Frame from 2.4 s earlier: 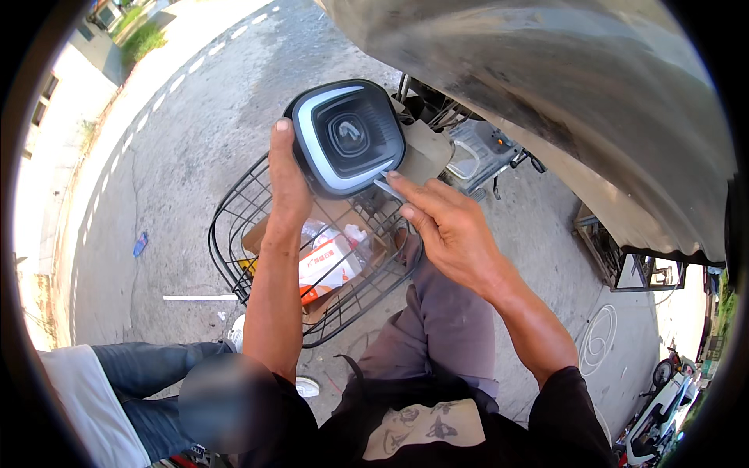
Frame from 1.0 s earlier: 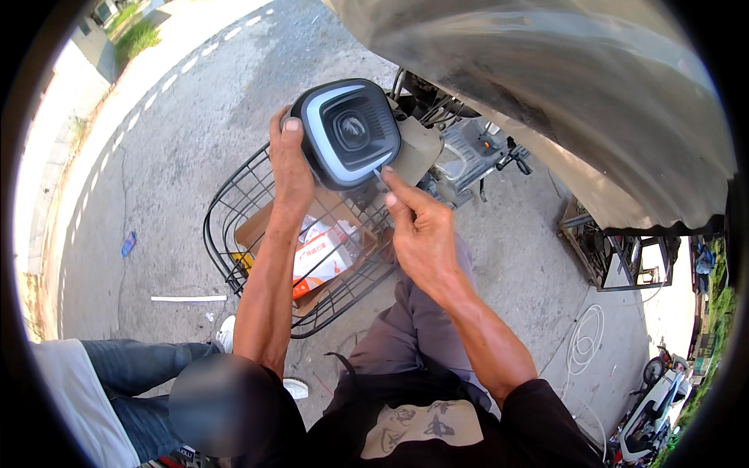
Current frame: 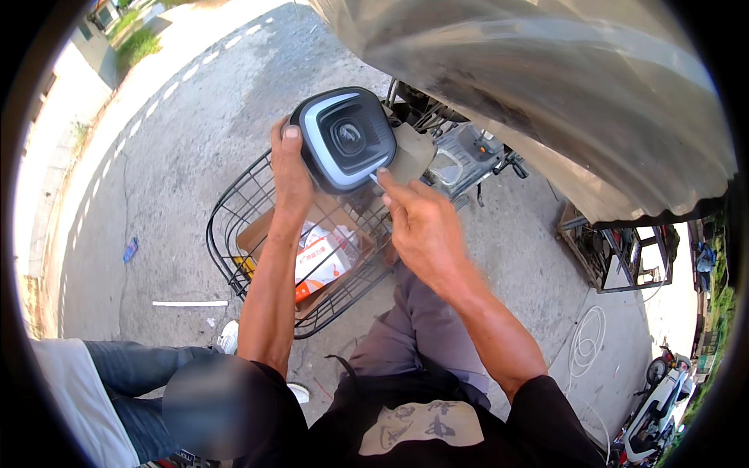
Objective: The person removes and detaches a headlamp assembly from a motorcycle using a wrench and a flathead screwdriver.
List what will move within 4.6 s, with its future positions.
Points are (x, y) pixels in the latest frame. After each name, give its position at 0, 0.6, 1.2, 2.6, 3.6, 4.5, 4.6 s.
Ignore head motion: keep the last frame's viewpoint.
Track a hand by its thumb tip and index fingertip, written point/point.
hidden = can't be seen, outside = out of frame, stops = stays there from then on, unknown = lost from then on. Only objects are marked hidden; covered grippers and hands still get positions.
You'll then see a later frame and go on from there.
flat silver wrench with forked tip: (382, 186) (382, 186) (383, 189) (382, 184) (369, 191) stops
right hand: (390, 200)/(382, 174) (386, 198)/(381, 178) (392, 202)/(385, 177) (389, 196)/(383, 171) (377, 205)/(373, 182) stops

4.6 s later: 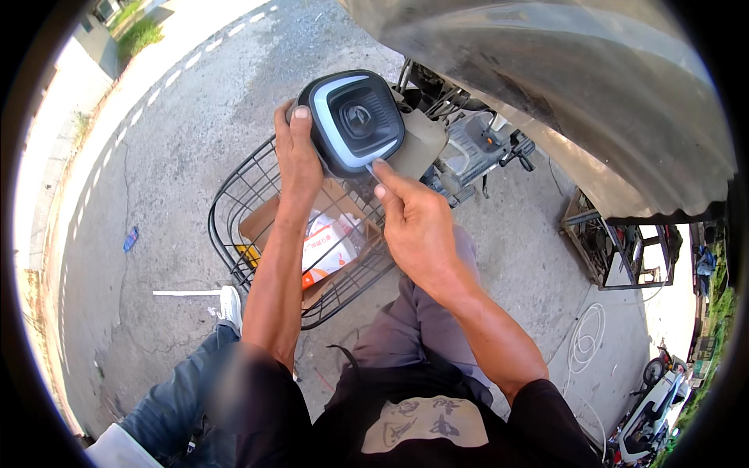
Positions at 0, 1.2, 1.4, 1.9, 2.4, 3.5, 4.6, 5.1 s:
flat silver wrench with forked tip: (374, 175) (369, 183) (368, 187) (368, 185) (376, 174) (433, 152) (455, 143) (458, 131)
left hand: (298, 108)/(298, 101) (301, 110)/(297, 102) (304, 113)/(297, 102) (302, 114)/(297, 104) (302, 114)/(299, 105) (287, 107)/(313, 98) (296, 105)/(314, 89) (293, 105)/(308, 91)
right hand: (381, 190)/(378, 167) (373, 196)/(371, 173) (373, 197)/(372, 172) (369, 195)/(367, 176) (379, 185)/(373, 167) (386, 172)/(372, 149) (376, 182)/(347, 157) (380, 175)/(348, 151)

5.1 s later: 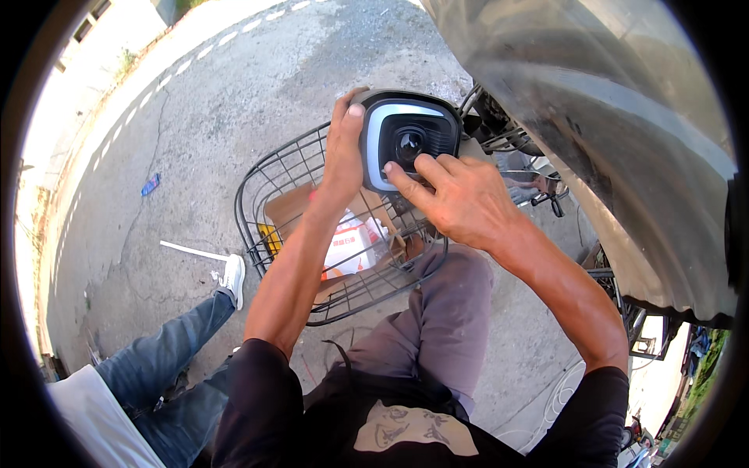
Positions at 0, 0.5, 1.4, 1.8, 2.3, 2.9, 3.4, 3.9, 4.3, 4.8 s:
flat silver wrench with forked tip: (510, 173) (430, 210) (407, 208) (406, 203) (411, 195) (422, 195) (412, 193) (416, 167) (426, 206) (432, 201)
left hand: (352, 103)/(369, 91) (356, 108)/(357, 88) (363, 108)/(358, 93) (358, 106)/(355, 95) (345, 99)/(364, 95) (345, 97)/(364, 95) (353, 99)/(365, 104) (349, 102)/(368, 106) (352, 102)/(366, 103) (372, 109)/(358, 97)
right hand: (423, 196)/(398, 165) (434, 219)/(434, 191) (407, 223)/(415, 199) (408, 214)/(411, 196) (411, 209)/(414, 185) (427, 208)/(431, 200) (414, 208)/(419, 205) (412, 183)/(411, 183) (426, 217)/(429, 199) (438, 213)/(439, 199)

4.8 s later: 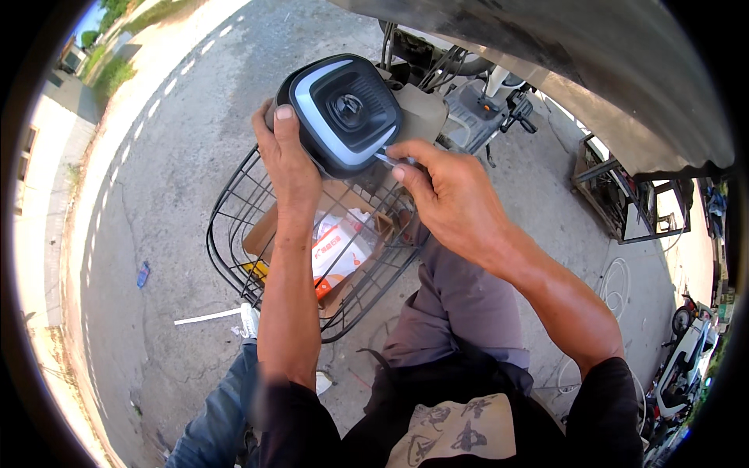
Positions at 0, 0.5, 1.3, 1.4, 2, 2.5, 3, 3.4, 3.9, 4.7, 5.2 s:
flat silver wrench with forked tip: (391, 163) (384, 168) (384, 166) (383, 160) (383, 159) (377, 161) (376, 161) (376, 162) (376, 160) (382, 169) (401, 166)
left hand: (288, 100)/(277, 98) (289, 104)/(282, 95) (278, 105)/(274, 98) (279, 104)/(275, 98) (290, 102)/(276, 96) (278, 103)/(271, 99) (273, 105)/(278, 100) (268, 106)/(286, 105) (263, 110)/(284, 110) (368, 154)/(367, 126) (338, 145)/(340, 129)
right hand: (402, 171)/(398, 158) (393, 172)/(387, 164) (384, 173)/(380, 160) (389, 170)/(384, 161) (390, 165)/(393, 151) (381, 167)/(387, 153) (377, 170)/(381, 155) (376, 169)/(380, 153) (375, 168)/(379, 152) (374, 178)/(384, 151) (397, 178)/(407, 153)

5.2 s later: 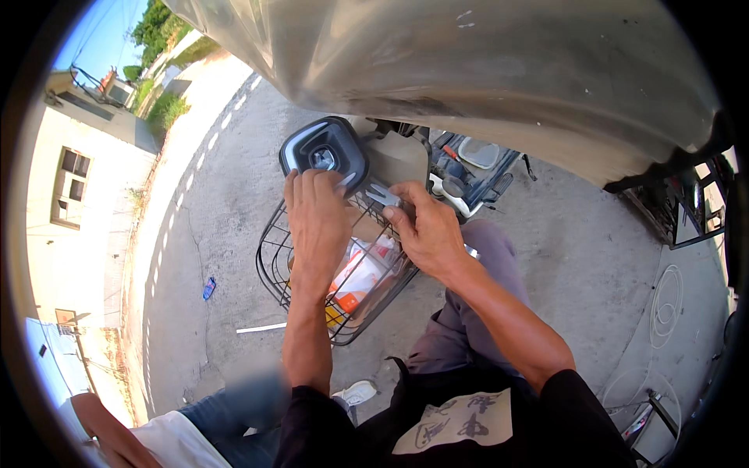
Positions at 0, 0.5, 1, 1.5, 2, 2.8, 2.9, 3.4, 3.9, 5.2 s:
flat silver wrench with forked tip: (392, 201) (387, 202) (370, 209) (360, 206) (353, 208) (388, 238) (395, 230) (388, 248) (368, 204) (422, 231)
left hand: (338, 190)/(336, 178) (344, 204)/(328, 183) (327, 202)/(332, 190) (337, 218)/(312, 180) (339, 209)/(304, 163) (345, 202)/(306, 165) (346, 203)/(307, 166) (343, 205)/(312, 169) (353, 200)/(348, 191) (341, 210)/(330, 200)
right hand: (389, 212)/(398, 189) (385, 216)/(390, 191) (373, 223)/(378, 202) (363, 215)/(362, 211) (354, 214)/(356, 215) (351, 200)/(356, 227) (354, 203)/(366, 223) (346, 203)/(351, 231) (359, 219)/(369, 225) (419, 250)/(416, 234)

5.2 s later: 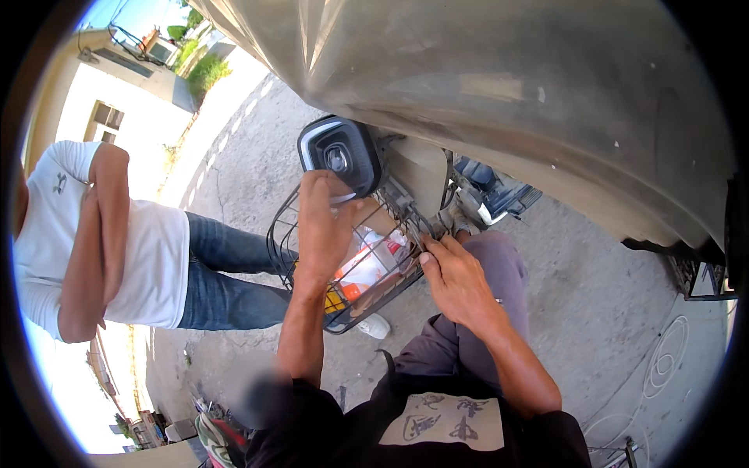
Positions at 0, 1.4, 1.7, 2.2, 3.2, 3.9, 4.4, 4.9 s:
flat silver wrench with forked tip: (431, 239) (437, 266) (444, 267) (450, 250) (438, 262) (436, 270) (438, 268) (446, 256)
left hand: (354, 205)/(342, 194) (373, 206)/(377, 187) (375, 225)/(374, 187) (383, 226)/(312, 151) (391, 214)/(315, 150) stops
right hand: (423, 257)/(425, 240) (417, 252)/(416, 221) (420, 247)/(416, 247) (430, 238)/(417, 213) (408, 239)/(404, 223) (405, 245)/(404, 229) (407, 236)/(406, 238) (412, 235)/(405, 219)

